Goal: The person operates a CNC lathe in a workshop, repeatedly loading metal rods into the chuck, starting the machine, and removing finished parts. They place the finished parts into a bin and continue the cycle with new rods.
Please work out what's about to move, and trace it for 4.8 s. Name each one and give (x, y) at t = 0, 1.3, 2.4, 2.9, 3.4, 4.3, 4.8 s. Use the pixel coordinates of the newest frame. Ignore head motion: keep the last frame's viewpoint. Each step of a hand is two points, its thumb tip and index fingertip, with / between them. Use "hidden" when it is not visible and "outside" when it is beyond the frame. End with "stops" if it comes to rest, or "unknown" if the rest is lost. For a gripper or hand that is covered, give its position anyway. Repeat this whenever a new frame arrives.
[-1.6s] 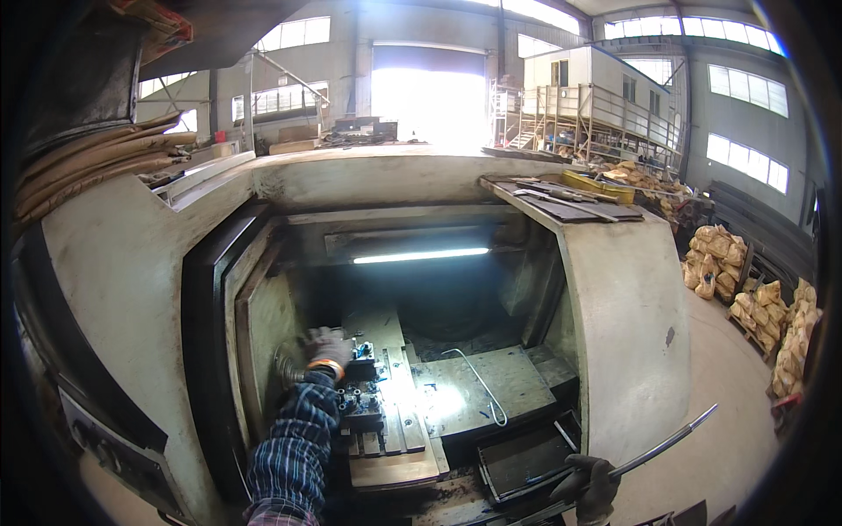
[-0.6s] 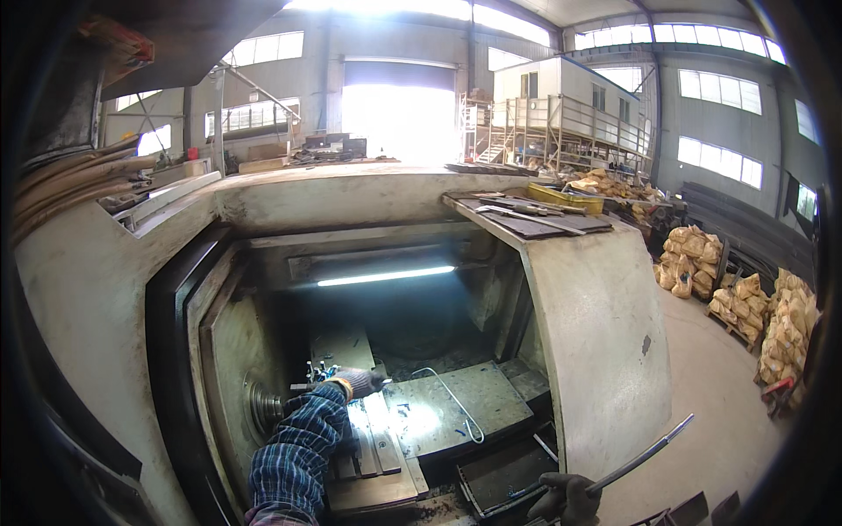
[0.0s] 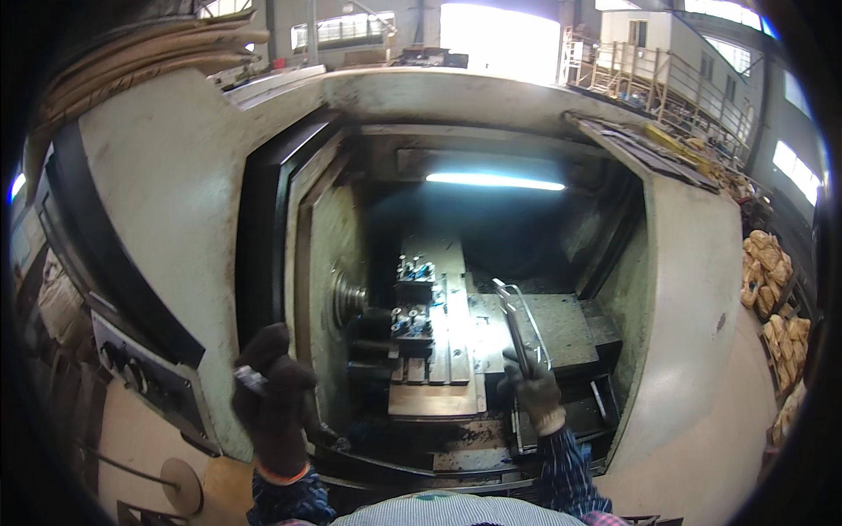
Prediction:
steel rod: (521, 352) (392, 301) (360, 299) (360, 303) (372, 311) hidden hidden
steel rod: (250, 380) hidden hidden (271, 453) (434, 449) outside outside
left hand: (277, 370)/(272, 335) (148, 415)/(137, 398) (183, 415)/(166, 409) (295, 441)/(292, 423) (454, 451)/(469, 427) (598, 511)/(630, 512) (658, 417)/(675, 411)
right hand: (504, 365)/(503, 358) (410, 306)/(426, 301) (360, 303)/(384, 290) (357, 311)/(374, 286) (435, 422)/(432, 396) outside outside

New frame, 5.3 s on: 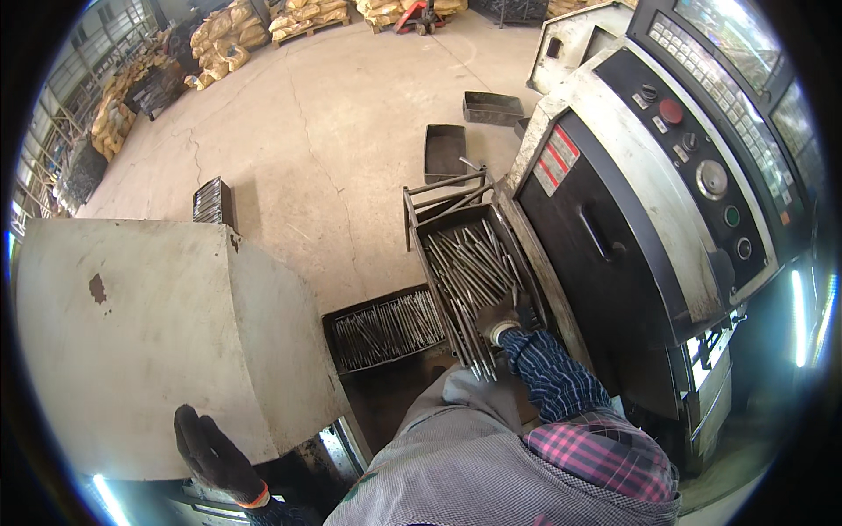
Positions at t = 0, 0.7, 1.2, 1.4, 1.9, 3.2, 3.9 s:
steel rod: hidden hidden hidden hidden (504, 260) (719, 374) (729, 406)
steel rod: hidden hidden hidden hidden hidden (784, 330) (715, 285)
steel rod: hidden hidden hidden hidden (512, 263) (698, 382) (708, 389)
left hand: (200, 422)/(183, 411) (201, 423)/(186, 417) (200, 423)/(185, 416) (201, 421)/(186, 414) (202, 419)/(188, 415) (753, 358)/(768, 349) (714, 276)/(715, 260)
right hand: (484, 323)/(490, 322) (502, 274)/(508, 276) (504, 278)/(508, 279) (501, 273)/(506, 272) (486, 274)/(494, 270) (713, 372)/(708, 381) (731, 395)/(730, 398)

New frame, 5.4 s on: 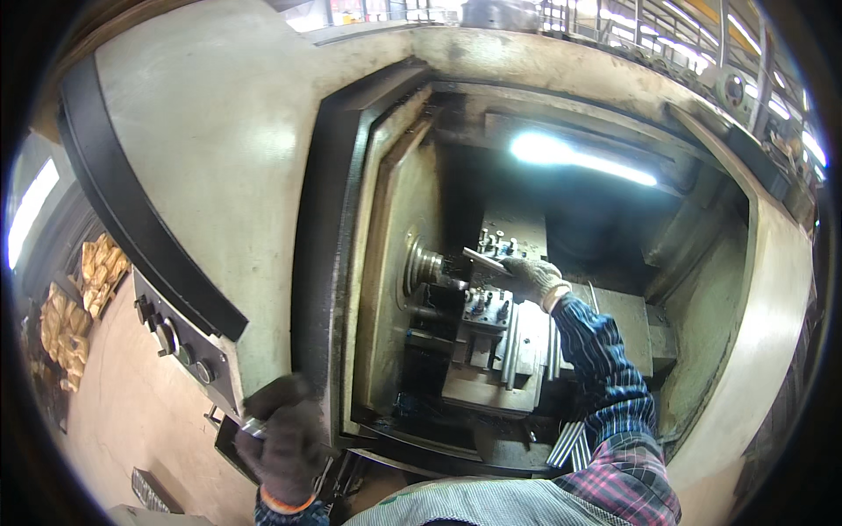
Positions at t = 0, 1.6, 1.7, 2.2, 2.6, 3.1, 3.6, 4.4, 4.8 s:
steel rod: (497, 266) (448, 271) (449, 270) (451, 266) (440, 264) hidden hidden hidden hidden
steel rod: (253, 427) (179, 389) (180, 373) (211, 383) (235, 474) outside hidden hidden hidden
left hand: (277, 405)/(291, 380) (181, 368)/(167, 354) (187, 362)/(174, 347) (223, 378)/(201, 358) (247, 460)/(234, 443) outside outside unknown
right hand: (496, 285)/(502, 272) (437, 289)/(447, 272) (442, 292)/(444, 269) (442, 286)/(452, 251) (440, 278)/(444, 238) (431, 270)/(437, 230) outside unknown

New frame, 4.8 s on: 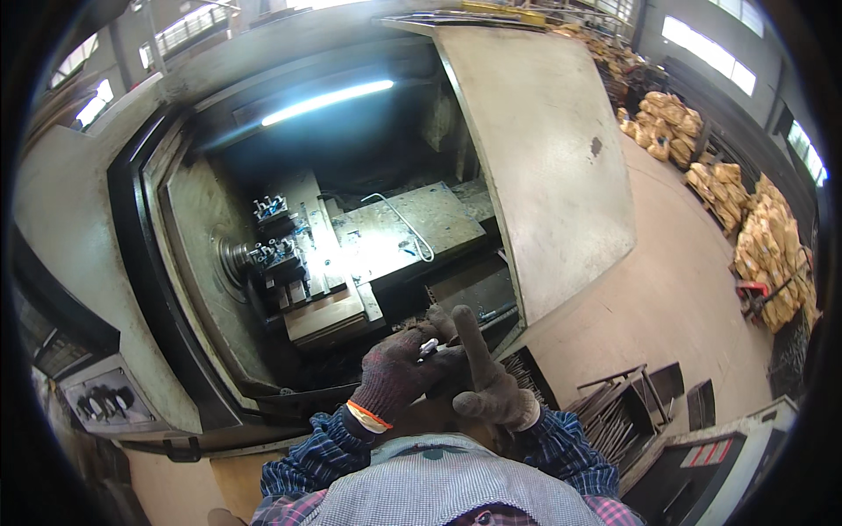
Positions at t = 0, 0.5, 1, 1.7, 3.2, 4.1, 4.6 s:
steel rod: (428, 348) (414, 355) (371, 344) (385, 315) (424, 273) (449, 355) (463, 360)
left hand: (451, 354)/(441, 334) (424, 353)/(411, 329) (390, 344)/(384, 329) (401, 329)/(404, 323) (288, 283)/(293, 268) (321, 287)/(323, 276) (294, 220)/(292, 212)
right hand: (464, 407)/(460, 307) (498, 337)/(428, 281) (384, 404)/(371, 284) (376, 378)/(382, 276) (420, 280)/(419, 264) (456, 364)/(455, 350) (462, 370)/(464, 360)

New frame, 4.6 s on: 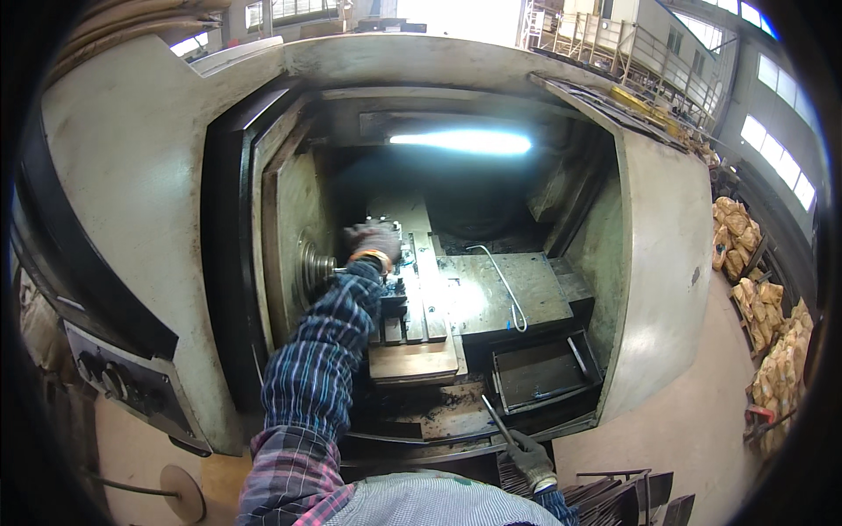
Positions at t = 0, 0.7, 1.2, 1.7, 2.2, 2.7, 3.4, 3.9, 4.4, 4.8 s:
steel rod: (339, 270) (397, 241) (226, 381) (103, 475) (141, 478) hidden hidden hidden (186, 450) (526, 438)
steel rod: (505, 431) (488, 389) (427, 293) (374, 262) (351, 272) (361, 272) (327, 271) (325, 272) (331, 271) hidden
left hand: (374, 246)/(372, 236) (431, 255)/(434, 247) (265, 378)/(247, 332) (120, 455)/(112, 439) (129, 431)/(112, 424) (148, 423)/(126, 418) (161, 428)/(139, 420) (155, 424)/(138, 417) (199, 426)/(185, 410) (482, 437)/(491, 419)
right hand: (504, 441)/(505, 430) (495, 408)/(499, 393) (437, 300)/(437, 290) (394, 268)/(397, 263) (363, 275)/(365, 271) (389, 276)/(399, 274) (336, 297)/(334, 272) (319, 274)/(336, 251) (351, 336)/(352, 295) (438, 453)/(431, 419)

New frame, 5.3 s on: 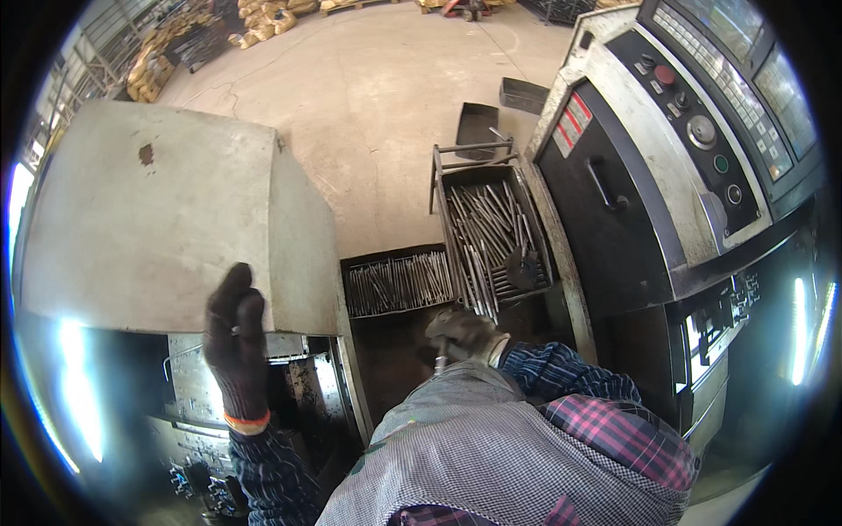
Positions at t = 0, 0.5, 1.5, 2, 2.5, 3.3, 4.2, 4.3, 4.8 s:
steel rod: (442, 352) (485, 291) hidden hidden hidden hidden hidden hidden hidden
steel rod: hidden hidden hidden hidden (707, 367) (708, 375) (732, 369) (716, 372) (709, 413)
left hand: (255, 304)/(243, 275) (231, 283)/(223, 268) (243, 272)/(232, 257) (238, 262)/(228, 247) (296, 270)/(292, 256) (711, 296)/(711, 274) (723, 305)/(720, 285) (723, 317)/(729, 296) (739, 394)/(747, 383)
right hand: (440, 341)/(435, 334) (490, 281)/(483, 276) (526, 363)/(530, 351) (555, 425)/(564, 417) (662, 407)/(668, 413) (697, 380)/(694, 381) (715, 371)/(714, 369) (700, 376)/(699, 373) (686, 415)/(688, 410)

